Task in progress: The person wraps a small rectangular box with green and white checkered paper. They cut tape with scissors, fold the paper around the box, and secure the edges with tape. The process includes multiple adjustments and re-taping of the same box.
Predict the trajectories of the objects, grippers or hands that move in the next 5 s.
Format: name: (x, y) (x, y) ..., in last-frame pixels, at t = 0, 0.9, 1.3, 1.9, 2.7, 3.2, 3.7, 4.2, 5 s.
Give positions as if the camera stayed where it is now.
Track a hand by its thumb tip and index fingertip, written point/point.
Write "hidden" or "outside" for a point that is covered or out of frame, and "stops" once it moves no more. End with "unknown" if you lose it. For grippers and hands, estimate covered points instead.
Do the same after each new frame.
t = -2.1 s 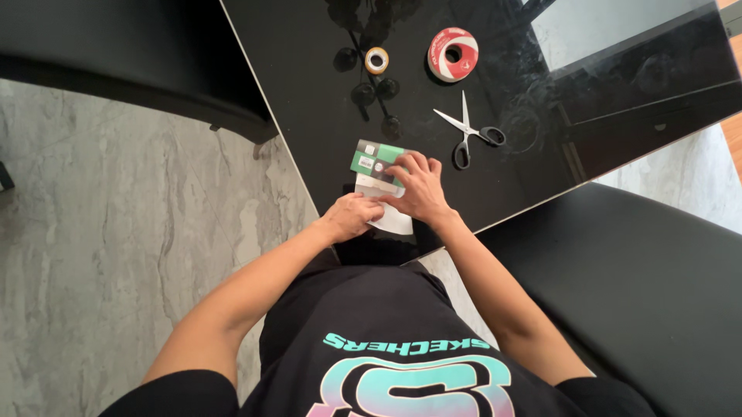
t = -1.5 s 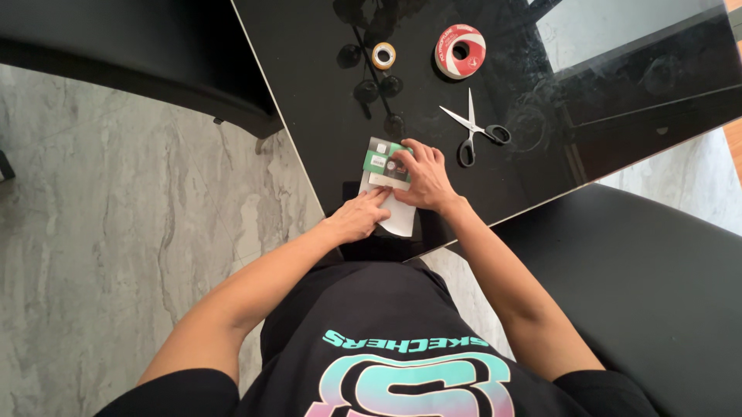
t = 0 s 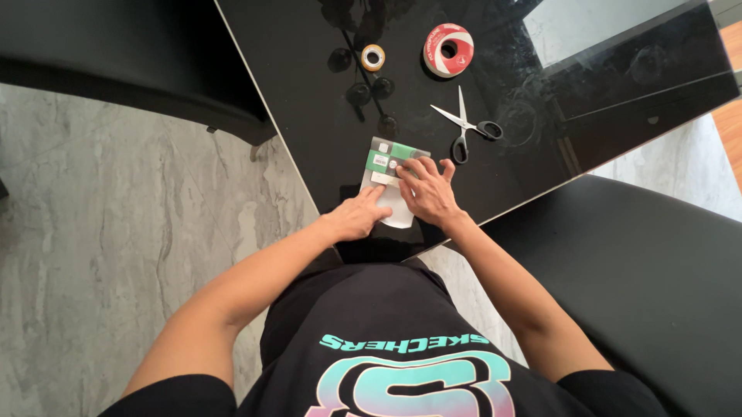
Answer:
left hand: (374, 222)/(387, 216) (391, 153)/(386, 145) (373, 154)/(359, 142) (375, 155)/(366, 150) (375, 156)/(369, 153) (374, 157)/(369, 154) (371, 149)/(371, 156) (378, 154)/(370, 162) (375, 151)/(364, 137)
right hand: (401, 186)/(399, 172) (405, 157)/(414, 151) (403, 158)/(412, 154) (405, 158)/(422, 155) (417, 156)/(429, 159) stops

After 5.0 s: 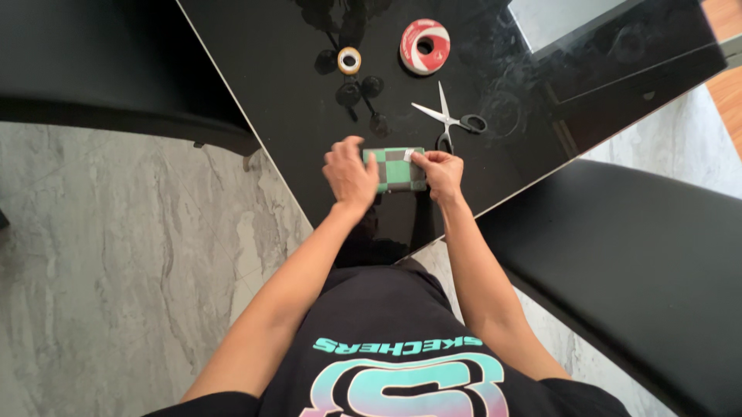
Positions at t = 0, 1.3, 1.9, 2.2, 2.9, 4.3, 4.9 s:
green checkered wrapping paper: (395, 170) (372, 205) stops
small yellow tape roll: (349, 60) (346, 65) (362, 65) (366, 77) (363, 130) (365, 140) (359, 120)
black-handled scissors: (448, 120) (448, 120) (448, 120) (448, 120) (448, 120) (383, 191) (369, 188)
left hand: (371, 158)/(358, 144) (356, 99)/(337, 67) (352, 86)/(345, 69) (355, 105)/(354, 82) (361, 149)/(372, 135) (359, 162)/(370, 134) (352, 156)/(365, 127)
right hand: (415, 153)/(420, 159) (362, 69)/(357, 61) (379, 69)/(370, 57) (382, 78)/(375, 67) (399, 135)/(397, 118) (412, 200)/(420, 212) (408, 196)/(416, 202)

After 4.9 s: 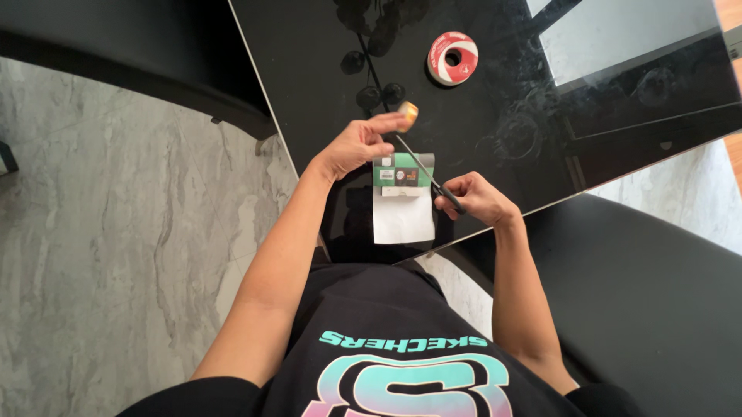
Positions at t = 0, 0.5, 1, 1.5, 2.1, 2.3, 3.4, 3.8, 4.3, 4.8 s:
small yellow tape roll: (406, 116) (389, 106) (408, 124) (415, 116) (379, 120) (383, 122) (386, 100) stops
black-handled scissors: (431, 180) (449, 135) (443, 120) stops
left hand: (389, 152)/(408, 125) (380, 131)/(397, 107) (385, 130)/(401, 114) (402, 115)/(402, 121) (376, 118)/(363, 116) (366, 115)/(339, 101) (398, 204)/(403, 160) (400, 188)/(408, 145) (400, 190)/(405, 174) (386, 208)/(401, 182)
right hand: (439, 200)/(444, 207) (451, 160)/(461, 147) (411, 127)/(407, 113) (418, 116)/(415, 106) (386, 123)/(375, 116) (391, 123)/(375, 107) (423, 180)/(427, 162) (410, 226)/(410, 202) (401, 234)/(409, 207) (411, 247)/(408, 208)

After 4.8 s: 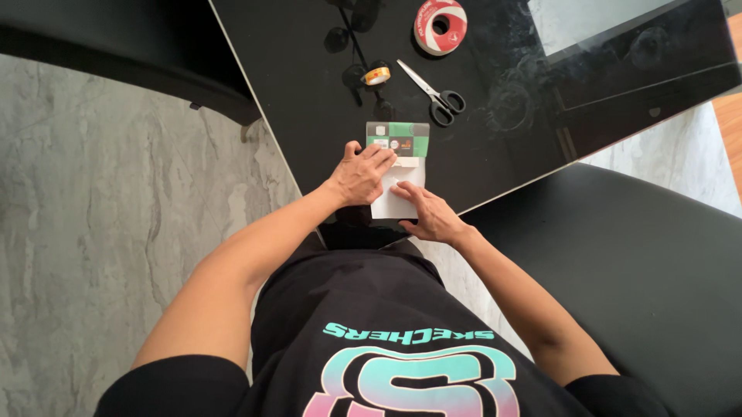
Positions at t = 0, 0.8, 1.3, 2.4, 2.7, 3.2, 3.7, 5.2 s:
green checkered wrapping paper: (398, 171) (395, 165) (395, 145) (392, 137) (392, 137) (395, 137) (391, 132) (394, 139)
left hand: (378, 185)/(393, 159) (377, 184)/(388, 156) (387, 147)/(386, 134) (384, 129)/(380, 123) (384, 128)/(373, 113) (385, 131)/(386, 126) (401, 165)/(398, 138) (400, 169)/(406, 141)
right hand: (405, 224)/(400, 184) (426, 187)/(430, 166) (416, 147)/(458, 113) (413, 131)/(456, 106) (414, 130)/(459, 108) (413, 130)/(466, 110) (411, 131)/(461, 105) (413, 134)/(432, 79)

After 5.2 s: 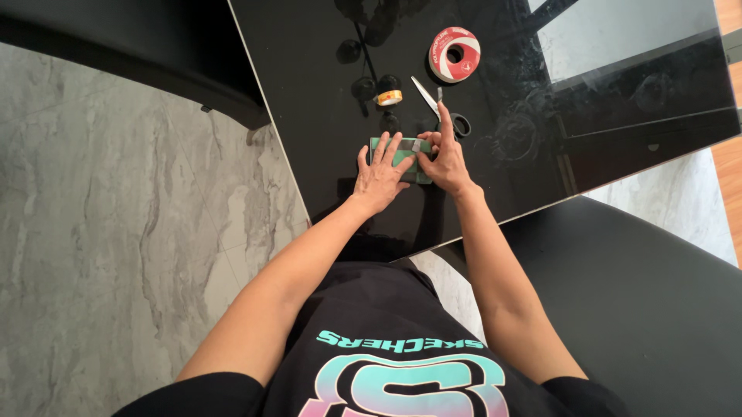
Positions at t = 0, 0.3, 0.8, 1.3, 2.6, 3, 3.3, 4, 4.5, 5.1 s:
green checkered wrapping paper: (402, 159) (403, 159) (401, 158) (402, 158) (403, 159) (404, 158) (403, 158) (405, 159) (405, 160) (400, 181)
left hand: (404, 186)/(412, 159) (405, 186)/(412, 157) (396, 186)/(411, 158) (399, 187)/(413, 158) (407, 191)/(419, 157) (407, 190)/(418, 156) (406, 189)/(416, 158) (407, 194)/(416, 160) (399, 181)/(392, 143) (395, 173)/(389, 143)
right hand: (421, 154)/(444, 103) (420, 152)/(450, 101) (421, 151)/(455, 99) (420, 148)/(451, 92) (413, 137)/(414, 140) (412, 137)/(414, 139) (412, 139)/(415, 137) (413, 143)/(415, 138) (407, 144)/(413, 138) (411, 177)/(411, 161)

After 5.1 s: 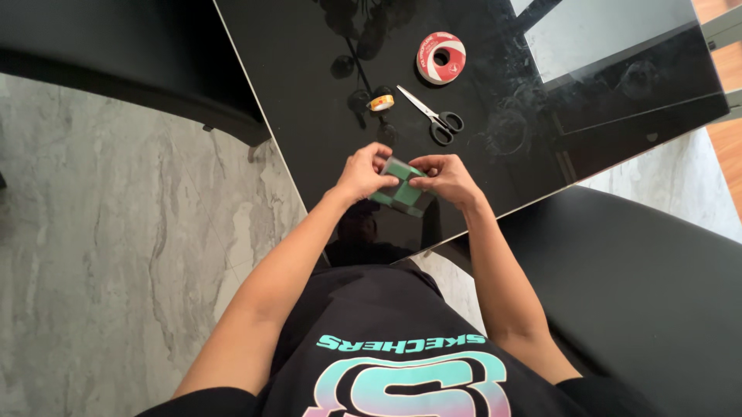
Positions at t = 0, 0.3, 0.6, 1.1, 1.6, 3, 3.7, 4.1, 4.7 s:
green checkered wrapping paper: (401, 186) (398, 170) (405, 160) (406, 163) (411, 169) (399, 187) stops
left hand: (396, 179)/(388, 151) (398, 172)/(389, 148) (395, 171)/(379, 137) (392, 178)/(399, 152) (393, 174)/(393, 139) (395, 172)/(399, 166) (392, 168)/(396, 165) (395, 172)/(399, 167) (389, 164)/(397, 163)
right hand: (412, 182)/(410, 166) (413, 178)/(416, 158) (421, 163)/(435, 138) (424, 161)/(430, 153) (426, 174)/(447, 153) (416, 176)/(415, 173) (423, 173)/(425, 163) (420, 174)/(419, 171) (424, 169)/(418, 164)

